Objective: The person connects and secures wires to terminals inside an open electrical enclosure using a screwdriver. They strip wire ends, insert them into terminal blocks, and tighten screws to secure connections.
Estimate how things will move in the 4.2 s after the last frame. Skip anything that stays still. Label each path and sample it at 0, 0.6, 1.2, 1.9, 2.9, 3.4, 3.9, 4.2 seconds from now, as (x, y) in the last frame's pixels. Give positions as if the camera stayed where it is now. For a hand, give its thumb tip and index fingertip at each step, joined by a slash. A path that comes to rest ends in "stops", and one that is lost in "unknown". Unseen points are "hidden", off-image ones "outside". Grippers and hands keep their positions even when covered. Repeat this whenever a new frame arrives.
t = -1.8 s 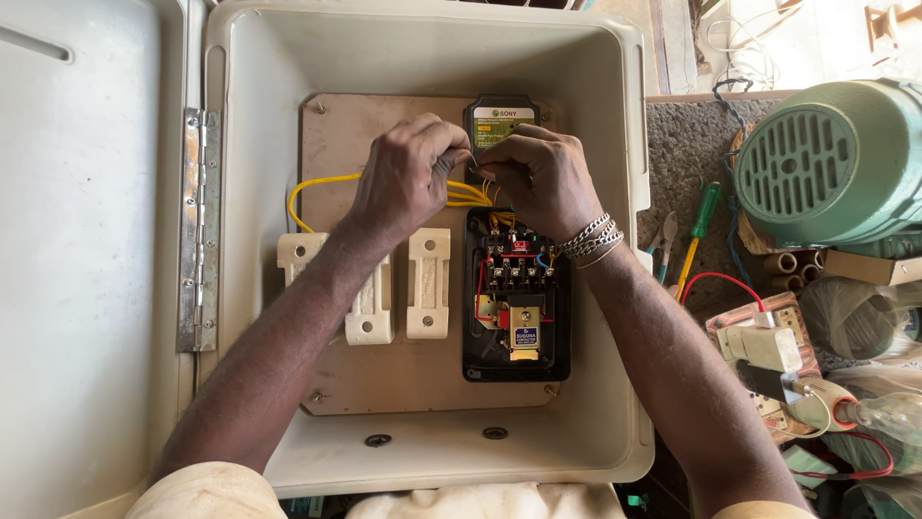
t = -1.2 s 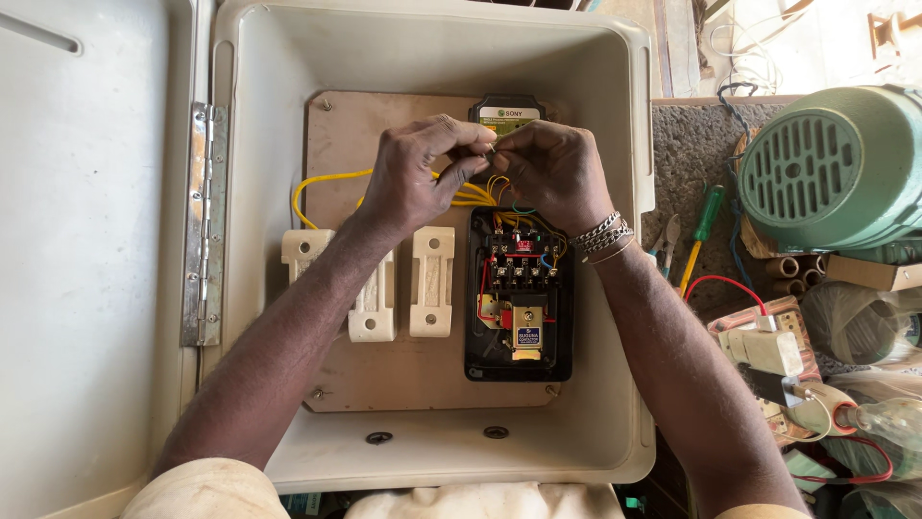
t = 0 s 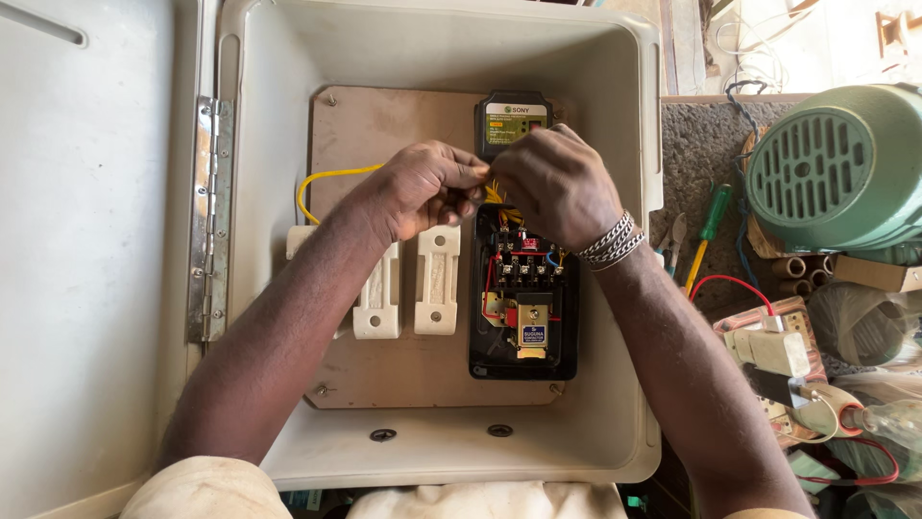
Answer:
thin green wire: (504, 171) (507, 186) (526, 202) (560, 155) (515, 100) (492, 141) (504, 143) (503, 138)
left hand: (493, 165)/(487, 174) (494, 153)/(485, 152) (501, 155)/(503, 138) (494, 165)/(504, 171) (532, 174)/(553, 156) (479, 195)/(488, 184) (491, 194)/(493, 190) (504, 171)/(489, 174)
right hand: (501, 170)/(504, 164) (505, 165)/(508, 159) (514, 154)/(515, 149) (581, 82)/(572, 80) (560, 77)/(565, 78) (501, 192)/(503, 181) (504, 195)/(511, 184) (501, 185)/(507, 181)

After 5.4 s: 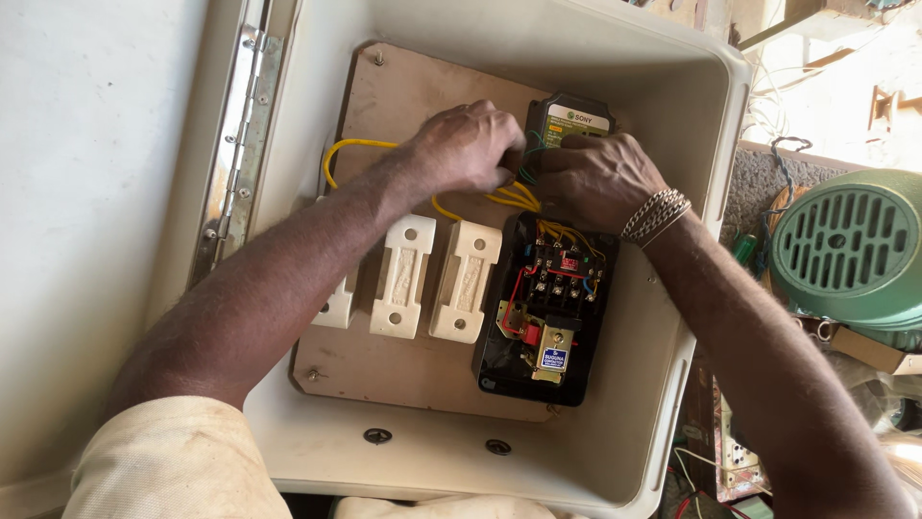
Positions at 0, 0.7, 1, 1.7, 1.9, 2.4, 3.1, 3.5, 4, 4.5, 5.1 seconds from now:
thin green wire: (532, 150) (518, 154) (520, 157) (518, 162) (520, 164) (517, 161) (531, 153) (521, 160) (513, 166) (531, 171) (514, 165)
left hand: (497, 172)/(506, 164) (503, 254)/(500, 240) (500, 255)/(498, 249) (505, 257)/(504, 244) (504, 258)/(504, 243) (503, 258)/(500, 243) (522, 195)/(518, 197) (510, 219)/(505, 211) (510, 219)/(505, 211) (514, 221)/(521, 206) (501, 251)/(503, 238)

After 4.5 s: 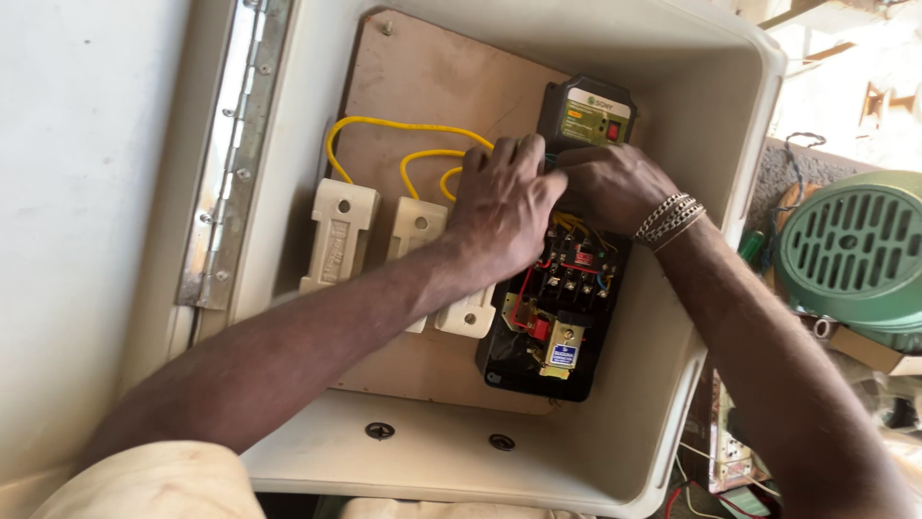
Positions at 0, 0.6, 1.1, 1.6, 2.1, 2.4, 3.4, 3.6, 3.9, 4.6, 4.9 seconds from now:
thin green wire: (550, 159) (532, 151) (543, 143) (542, 138) (545, 141) (557, 138) (553, 197) (529, 254) (504, 286) (551, 216) (549, 203)
left hand: (531, 212)/(539, 197) (514, 244)/(516, 230) (522, 217)/(519, 217) (524, 218)/(524, 203) (520, 204)/(517, 201) (523, 198)/(520, 204) (513, 233)/(518, 229) (476, 261)/(481, 270) (458, 319)/(465, 316) (525, 195)/(511, 190) (503, 206)/(498, 191)
right hand: (557, 199)/(560, 186) (561, 190)/(545, 181) (558, 197)/(562, 186) (566, 190)/(548, 172) (572, 175)/(574, 175) (576, 182)/(574, 182) (685, 81)/(664, 81) (663, 95)/(651, 92) (644, 113)/(630, 102) (549, 235)/(550, 214) (555, 221)/(560, 211)

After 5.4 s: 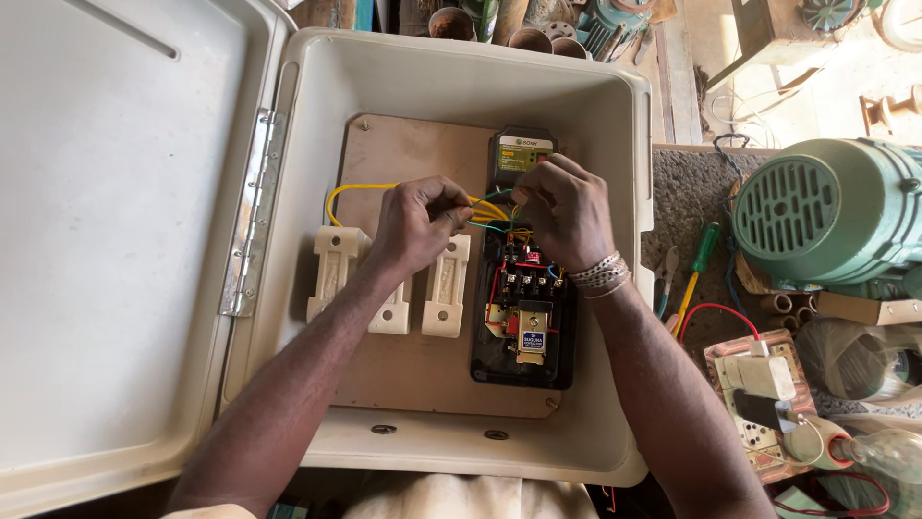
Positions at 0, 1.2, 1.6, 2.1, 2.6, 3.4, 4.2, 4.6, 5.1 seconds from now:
thin green wire: (493, 196) (511, 211) (509, 220) (498, 232) (503, 213) (509, 185) (511, 185) (460, 186) (460, 186)
thin green wire: (490, 226) hidden hidden hidden hidden (519, 228) (514, 234) (526, 215) (528, 249)
left hand: (468, 209)/(467, 206) (494, 220)/(497, 176) (496, 227)/(504, 228) (497, 254)/(500, 259) (496, 238)/(500, 243) (490, 230)/(468, 236) (462, 265)/(460, 261) (441, 216)/(471, 175) (516, 248)/(511, 244)
right hand: (527, 191)/(526, 191) (515, 194)/(519, 191) (582, 156)/(574, 152) (562, 167)/(557, 159) (508, 258)/(498, 241) (521, 289)/(519, 266) (512, 298)/(505, 269) (541, 216)/(541, 206) (571, 242)/(576, 241)

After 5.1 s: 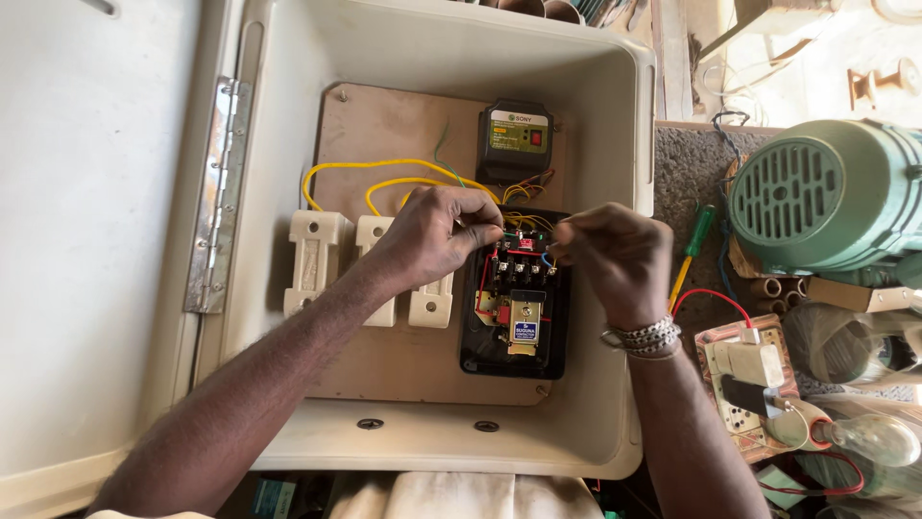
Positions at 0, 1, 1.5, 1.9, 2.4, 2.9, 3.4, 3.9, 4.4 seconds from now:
thin green wire: (513, 234) (504, 250) (506, 247) (506, 252) (507, 261) (508, 258) (515, 251) stops
left hand: (500, 232)/(495, 228) (500, 250)/(499, 240) (497, 248)/(496, 239) (502, 254)/(498, 246) (501, 262)/(497, 250) (505, 260)/(502, 250) (509, 255)/(507, 245) stops
right hand: (557, 227)/(563, 226) (511, 265)/(515, 239) (505, 275)/(529, 241) (510, 254)/(517, 264) (505, 269)/(523, 272) (520, 281)/(519, 260) (521, 275)/(527, 249) (536, 265)/(544, 244) (538, 259)/(539, 254)

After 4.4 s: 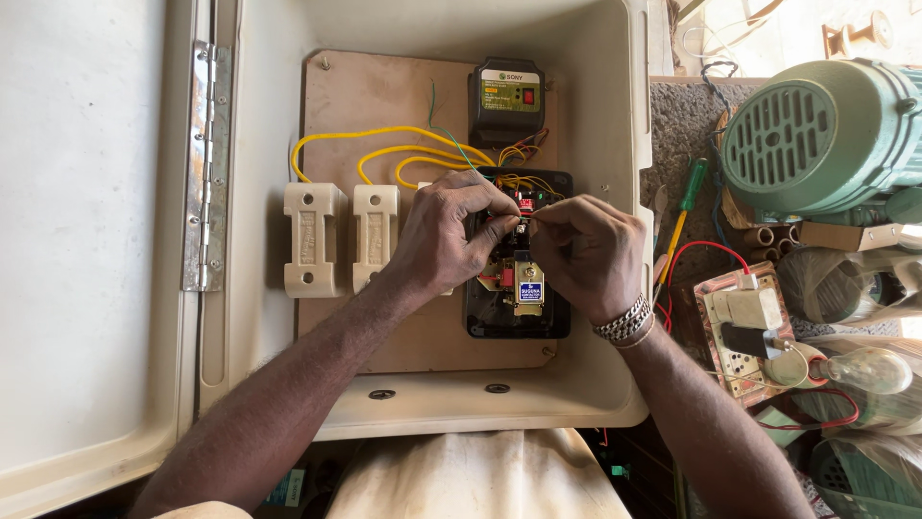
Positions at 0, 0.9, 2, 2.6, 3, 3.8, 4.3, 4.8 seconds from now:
thin green wire: (523, 218) (522, 219) (483, 197) stops
red-handled screwdriver: hidden hidden hidden (607, 178) (593, 178) (531, 171) (523, 166) (552, 186)
left hand: (517, 222)/(515, 213) (517, 224)/(515, 218) (489, 240)/(474, 231) (469, 236)/(474, 237) (469, 234)/(475, 234) (469, 237)/(473, 236) (469, 238)/(469, 235) (480, 241)/(477, 230)
right hand: (541, 226)/(543, 221) (539, 213)/(536, 215) (628, 172)/(635, 154) (589, 172)/(697, 130) (564, 184)/(656, 135) (584, 141)/(568, 133) (522, 179)/(530, 138) (554, 185)/(557, 146)

